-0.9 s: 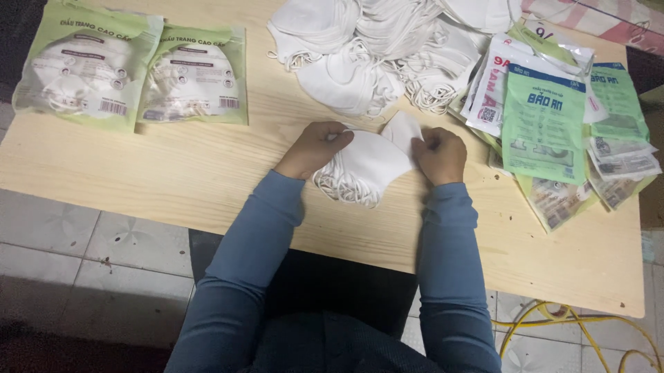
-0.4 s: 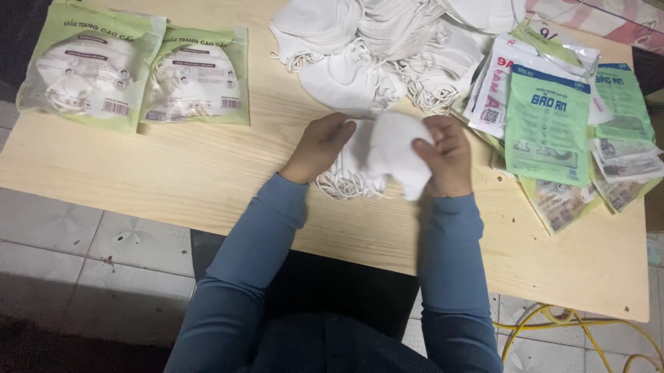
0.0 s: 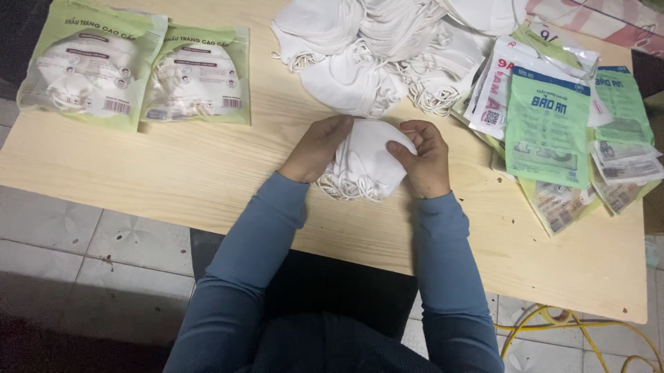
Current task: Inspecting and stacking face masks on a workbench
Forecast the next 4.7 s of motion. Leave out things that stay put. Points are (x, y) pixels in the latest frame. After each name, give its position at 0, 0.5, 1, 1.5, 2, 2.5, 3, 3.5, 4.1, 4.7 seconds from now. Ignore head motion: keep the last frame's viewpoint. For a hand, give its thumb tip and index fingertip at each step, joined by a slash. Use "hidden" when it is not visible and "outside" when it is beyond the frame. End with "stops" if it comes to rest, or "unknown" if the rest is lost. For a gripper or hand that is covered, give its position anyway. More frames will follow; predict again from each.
stack of white face masks: (358, 168) (350, 166) (350, 166) (359, 151) (354, 162) (361, 158) (358, 154) (355, 161) (361, 158) (355, 152)
stack of white face masks: hidden (303, 102) (372, 131) (415, 145) stops
white face mask: hidden hidden hidden (434, 119) (371, 155) (369, 155) (363, 151) hidden hidden hidden
white face mask: hidden hidden hidden hidden hidden (414, 130) (424, 127) (372, 155) (368, 155) (359, 147)
left hand: (354, 117)/(364, 115) (290, 97)/(299, 85) (334, 111)/(339, 98) (351, 126)/(355, 114) (353, 122)/(363, 113) (353, 122)/(360, 116) (348, 122)/(354, 118) (351, 125)/(358, 117) (354, 126)/(362, 118) (345, 120)/(350, 114)
right hand: (389, 143)/(404, 127) (369, 144)/(387, 125) (418, 143)/(435, 120) (464, 122)/(469, 117) (388, 140)/(393, 136) (428, 129)/(434, 118) (454, 120)/(460, 118) (393, 139)/(398, 134) (418, 139)/(443, 116) (433, 123)/(442, 121)

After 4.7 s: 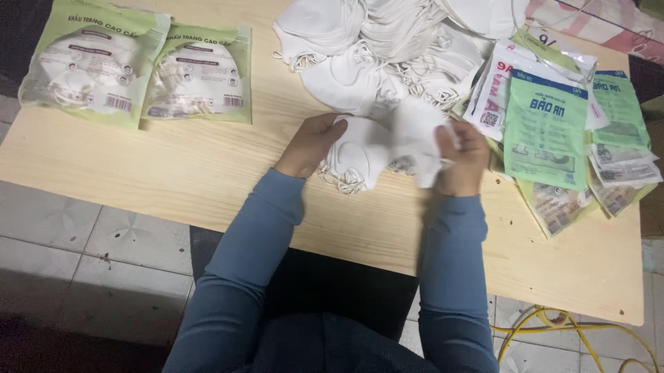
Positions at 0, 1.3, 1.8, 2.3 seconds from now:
stack of white face masks: (357, 152) (369, 148) (352, 169) (342, 176)
white face mask: hidden (421, 129) (363, 163) (347, 171)
left hand: (348, 121)/(353, 115) (352, 128)/(364, 116) (346, 139)/(346, 135) (335, 144)/(338, 145)
right hand: (434, 125)/(443, 123) (439, 129)/(440, 119) (390, 148)/(389, 139) (407, 168)/(424, 147)

